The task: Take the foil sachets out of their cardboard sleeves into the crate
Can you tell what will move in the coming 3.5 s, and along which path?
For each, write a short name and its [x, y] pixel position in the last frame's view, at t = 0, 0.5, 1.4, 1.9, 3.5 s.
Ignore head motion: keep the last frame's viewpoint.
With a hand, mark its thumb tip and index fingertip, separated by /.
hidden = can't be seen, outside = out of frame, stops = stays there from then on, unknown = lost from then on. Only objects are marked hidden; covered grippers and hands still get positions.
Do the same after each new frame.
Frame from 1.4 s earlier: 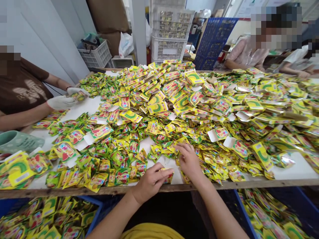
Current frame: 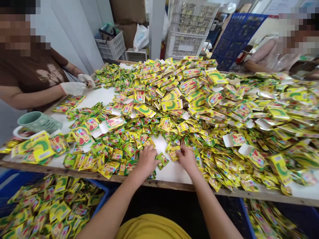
yellow foil sachet: [174, 153] [167, 154] [194, 153] hidden hidden
green and red foil sachet: [162, 161] [165, 160] [179, 166] [176, 173] [177, 167]
left hand: [159, 161]/[158, 158] [167, 158]/[165, 154] [179, 162]/[179, 161] [181, 173]/[178, 172] [177, 163]/[176, 160]
right hand: [174, 152]/[174, 153] [170, 154]/[169, 150] [195, 158]/[194, 152] [186, 171]/[181, 169] [178, 165]/[177, 164]

